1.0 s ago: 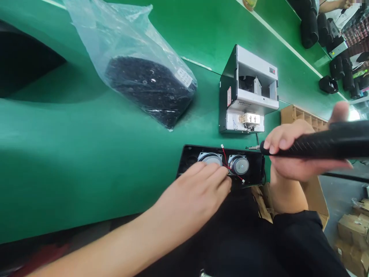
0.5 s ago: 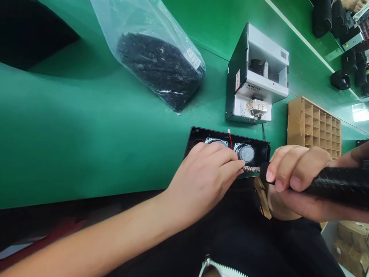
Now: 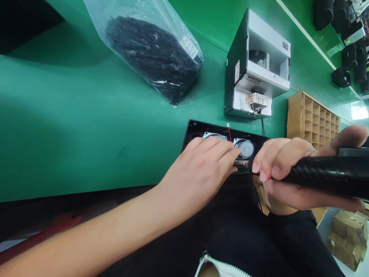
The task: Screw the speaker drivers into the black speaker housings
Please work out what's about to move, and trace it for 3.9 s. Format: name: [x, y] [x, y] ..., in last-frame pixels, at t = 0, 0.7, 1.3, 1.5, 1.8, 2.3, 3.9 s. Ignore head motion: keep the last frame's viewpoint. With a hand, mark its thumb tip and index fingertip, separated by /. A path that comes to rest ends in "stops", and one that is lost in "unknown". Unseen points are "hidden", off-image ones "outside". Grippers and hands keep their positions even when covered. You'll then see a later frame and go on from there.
black electric screwdriver: [340, 175] [298, 161] [292, 196] [288, 204] [287, 204] [324, 144] [342, 101]
left hand: [231, 158]/[237, 156] [209, 147]/[208, 156] [207, 145]/[211, 158] [210, 146]/[211, 157] [210, 148]/[214, 157] [213, 147]/[211, 153] [211, 151]/[217, 144]
right hand: [337, 214]/[359, 132] [315, 204]/[291, 129] [241, 196]/[263, 171] [246, 212]/[260, 176] [248, 228]/[259, 174] outside/[366, 105] outside

